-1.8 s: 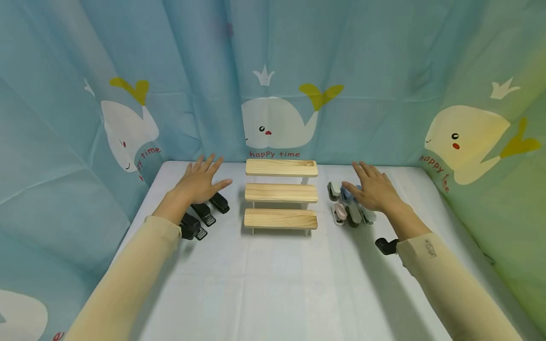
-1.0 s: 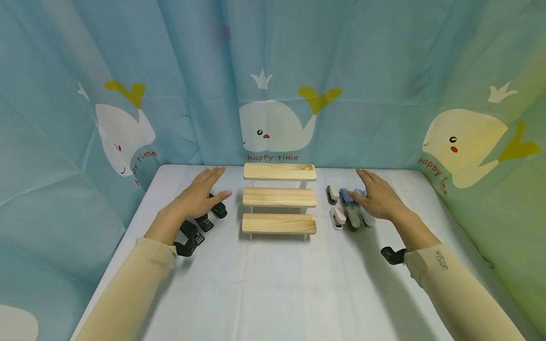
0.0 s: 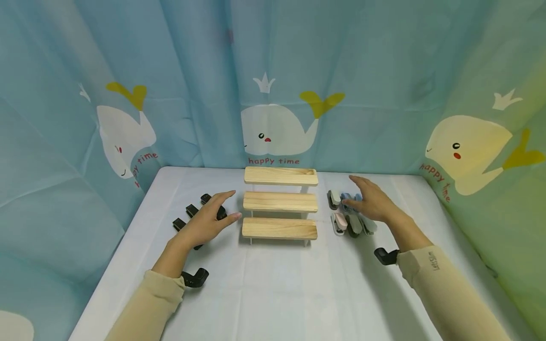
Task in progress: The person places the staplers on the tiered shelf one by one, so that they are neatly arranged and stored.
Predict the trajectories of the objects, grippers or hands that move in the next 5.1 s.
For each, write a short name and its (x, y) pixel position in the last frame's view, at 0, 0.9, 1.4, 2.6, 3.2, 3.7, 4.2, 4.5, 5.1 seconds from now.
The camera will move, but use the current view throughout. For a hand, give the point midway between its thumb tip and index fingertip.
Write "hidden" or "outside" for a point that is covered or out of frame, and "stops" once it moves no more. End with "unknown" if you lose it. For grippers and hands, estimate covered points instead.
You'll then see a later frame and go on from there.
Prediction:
small pale green-white stapler: (334, 199) (334, 199) (334, 199) (333, 198) (334, 197) (332, 195) (329, 191) (330, 189) (329, 181)
left hand: (248, 203) (258, 220) (261, 226) stops
right hand: (357, 188) (349, 190) (346, 193) (341, 197) (342, 197) (339, 195) (336, 192) (336, 190) (337, 182)

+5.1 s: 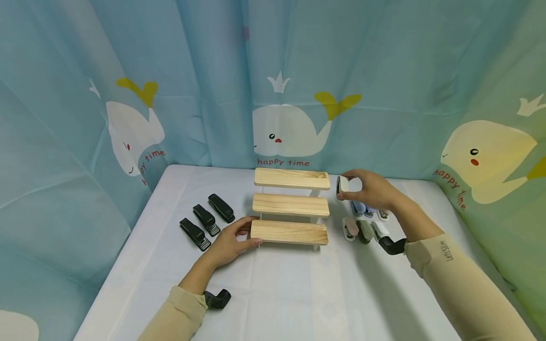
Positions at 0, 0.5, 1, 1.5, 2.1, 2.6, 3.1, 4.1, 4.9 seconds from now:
small pale green-white stapler: (342, 186) (341, 178) (337, 173) (331, 170) (320, 169) (311, 168) (302, 168) (287, 169) (279, 169)
right hand: (350, 186) (349, 179) (345, 174) (339, 170) (328, 170) (319, 170) (309, 171) (294, 171) (285, 171)

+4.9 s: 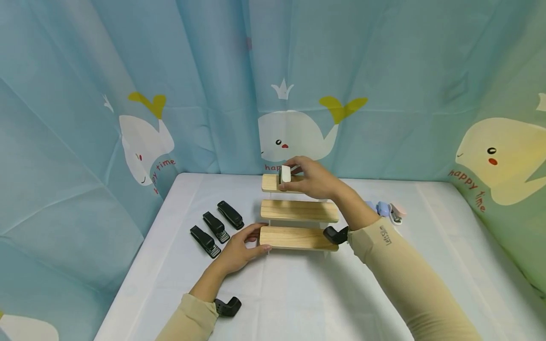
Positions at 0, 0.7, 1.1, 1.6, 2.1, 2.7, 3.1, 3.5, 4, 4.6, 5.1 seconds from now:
small pale green-white stapler: (285, 174) (279, 174) (276, 174) stops
right hand: (292, 176) (286, 176) (283, 175) (280, 175) (279, 176) (279, 176) (282, 175) (290, 173) (300, 171) (316, 172) (326, 174)

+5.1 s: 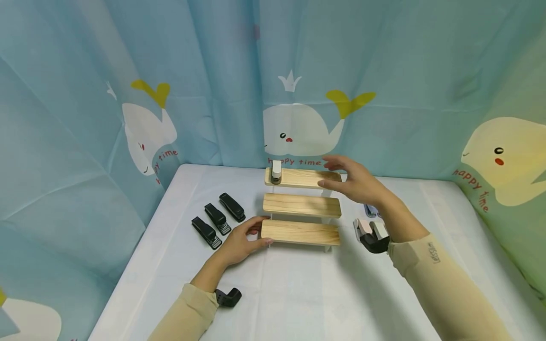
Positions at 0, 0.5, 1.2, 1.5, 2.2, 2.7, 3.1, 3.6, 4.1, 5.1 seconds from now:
right hand: (331, 170) (343, 173) (355, 180) (358, 187) (363, 202) (366, 210) (368, 219) (369, 225) stops

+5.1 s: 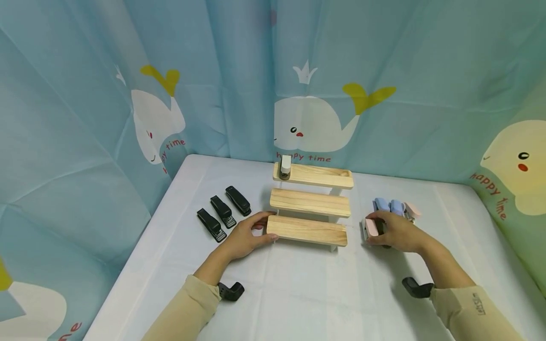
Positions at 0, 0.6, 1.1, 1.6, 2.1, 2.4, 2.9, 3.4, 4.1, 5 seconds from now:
small pink stapler: (370, 229) (369, 228) (370, 226) (370, 223) (371, 217) (371, 212) (369, 205) (368, 200) (368, 194) (360, 186)
right hand: (375, 229) (374, 230) (374, 226) (375, 223) (375, 217) (376, 212) (375, 205) (372, 201) (373, 196) (364, 187)

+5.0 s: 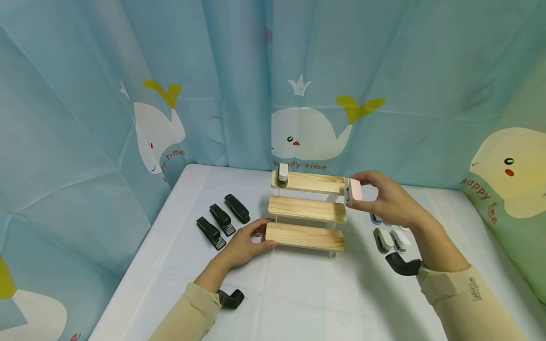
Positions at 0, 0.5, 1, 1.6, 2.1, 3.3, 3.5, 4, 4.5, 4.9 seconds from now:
small pink stapler: (354, 190) (346, 186) (338, 182) (330, 180) (323, 178) (308, 177) (306, 176) (303, 174) stops
right hand: (359, 192) (351, 188) (344, 185) (336, 182) (329, 180) (313, 178) (311, 177) (308, 176) stops

